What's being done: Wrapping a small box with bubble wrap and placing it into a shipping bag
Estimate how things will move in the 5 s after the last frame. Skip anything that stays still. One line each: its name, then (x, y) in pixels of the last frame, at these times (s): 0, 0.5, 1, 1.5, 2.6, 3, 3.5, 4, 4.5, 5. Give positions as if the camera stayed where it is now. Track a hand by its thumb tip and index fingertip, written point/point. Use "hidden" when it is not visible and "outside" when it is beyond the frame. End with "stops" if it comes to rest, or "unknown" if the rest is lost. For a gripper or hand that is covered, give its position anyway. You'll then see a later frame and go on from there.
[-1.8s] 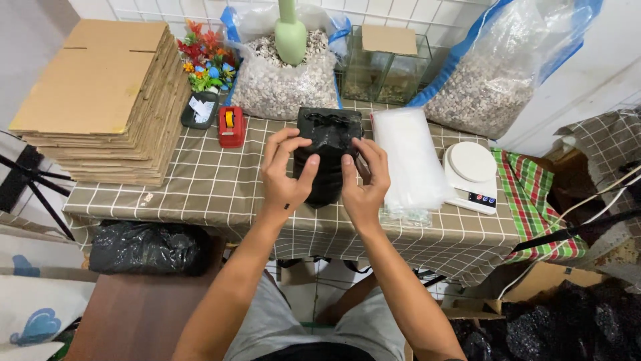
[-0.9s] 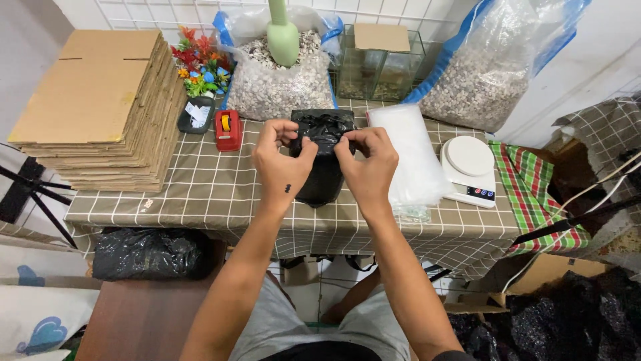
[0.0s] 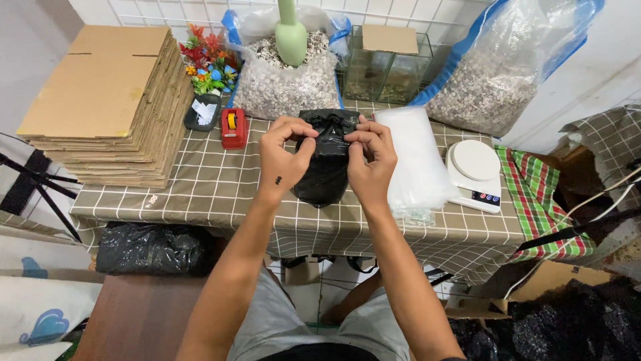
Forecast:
left hand: (310, 139)/(316, 135) (313, 138)/(320, 140) (304, 142)/(314, 146) (293, 149)/(309, 132) (233, 125)/(233, 134) (234, 128)/(231, 134) (235, 145)/(235, 141) (241, 141)/(248, 138) (309, 140)/(316, 113) (308, 141)/(311, 118)
right hand: (357, 141)/(346, 138) (355, 145)/(338, 143) (310, 171)/(316, 134) (307, 172)/(315, 137) (307, 170)/(318, 136) (307, 170)/(319, 136) (307, 173)/(319, 138) stops

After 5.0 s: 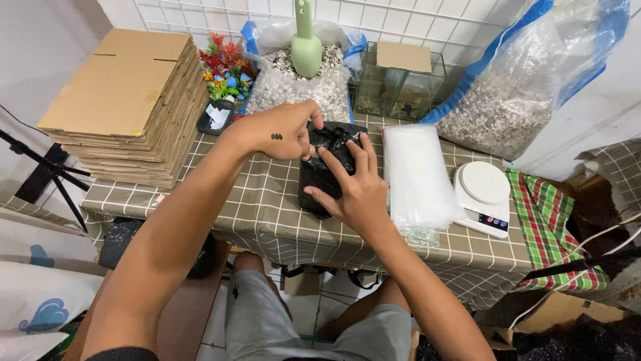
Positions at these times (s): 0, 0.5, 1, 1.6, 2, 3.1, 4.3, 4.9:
left hand: (310, 152)/(316, 130) (313, 157)/(310, 137) (317, 146)/(297, 140) (323, 152)/(309, 147) (304, 137)/(291, 136) (331, 201)/(285, 143) (321, 173)/(309, 141) (305, 140)/(307, 131)
right hand: (306, 186)/(322, 152) (304, 188)/(321, 152) (303, 187)/(321, 152) (306, 188)/(324, 153) (333, 188)/(383, 114) (354, 185)/(356, 122) (316, 154)/(309, 124) (314, 151)/(307, 135)

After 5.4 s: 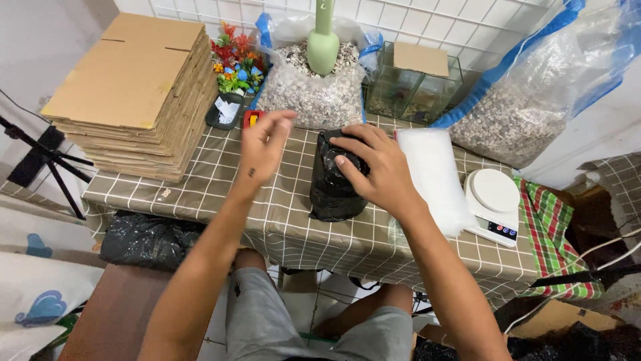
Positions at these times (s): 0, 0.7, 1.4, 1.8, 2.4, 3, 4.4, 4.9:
left hand: (289, 125)/(297, 114) (242, 125)/(245, 130) (255, 132)/(249, 137) (253, 137)/(251, 140) (250, 152)/(253, 150) (320, 144)/(335, 109) (335, 143)/(319, 122) (327, 139)/(331, 130)

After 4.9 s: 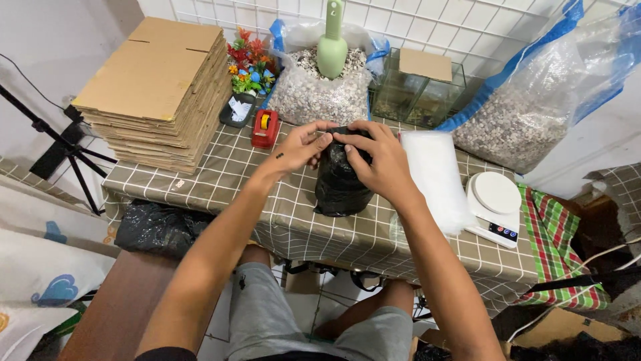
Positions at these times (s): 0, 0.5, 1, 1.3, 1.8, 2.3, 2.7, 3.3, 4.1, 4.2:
small box wrapped in black bubble wrap: (346, 172) (351, 168) (350, 165) (353, 164) (337, 163) (345, 172) (343, 152) (347, 152) (347, 160) (348, 162)
left hand: (331, 134)/(335, 127) (313, 162)/(300, 129) (358, 196)/(349, 151) (361, 190)/(345, 145) (342, 182)/(323, 153) (317, 146)/(347, 169) (316, 161)/(357, 181) (303, 172)/(301, 189) (307, 149)/(313, 147) (308, 148)/(321, 143)
right hand: (347, 146)/(337, 139) (427, 135)/(410, 112) (360, 174)/(365, 149) (371, 173)/(387, 144) (384, 191)/(367, 171) (350, 201)/(384, 154) (362, 150)/(378, 129) (401, 137)/(399, 123) (376, 153)/(380, 145) (383, 153)/(381, 144)

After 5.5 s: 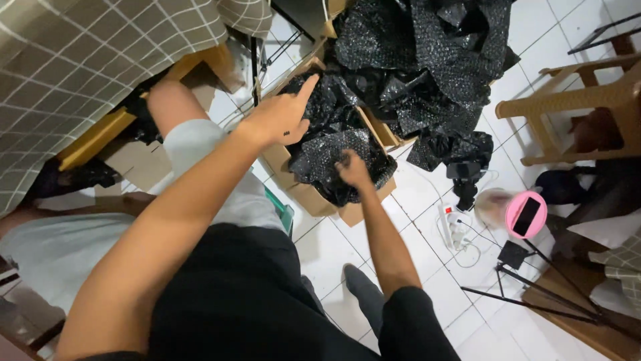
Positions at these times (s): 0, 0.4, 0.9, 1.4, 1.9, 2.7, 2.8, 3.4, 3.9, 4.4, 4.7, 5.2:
black bubble wrap sheet: (333, 160) (353, 182) (350, 163) (237, 123) outside outside outside outside outside hidden outside outside
left hand: (302, 122)/(311, 77) (298, 136)/(301, 99) (285, 139)/(278, 113) (123, 117)/(197, 101) unknown
right hand: (336, 163)/(341, 153) (322, 186)/(340, 181) (367, 143)/(365, 148) (272, 77)/(270, 71) outside outside outside outside outside outside outside outside

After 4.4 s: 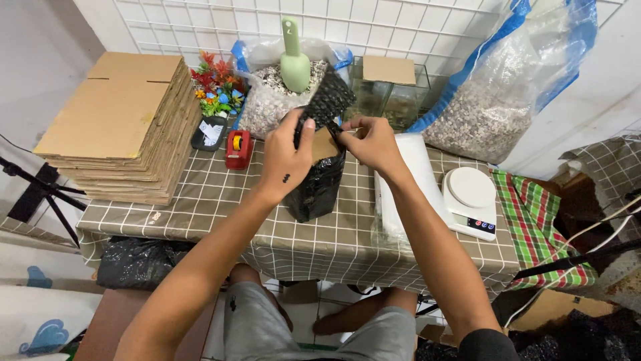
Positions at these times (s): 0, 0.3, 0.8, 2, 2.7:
black bubble wrap sheet: (325, 102) (326, 119) (323, 124) (301, 129) (304, 129)
left hand: (310, 121)/(316, 116) (341, 153)/(339, 144) (345, 171)/(337, 144) (347, 175)/(342, 143) (349, 168)/(340, 149)
right hand: (340, 135)/(343, 130) (353, 129)/(351, 133) (358, 131)/(353, 124) (356, 131)/(359, 124) (350, 126)/(362, 128)

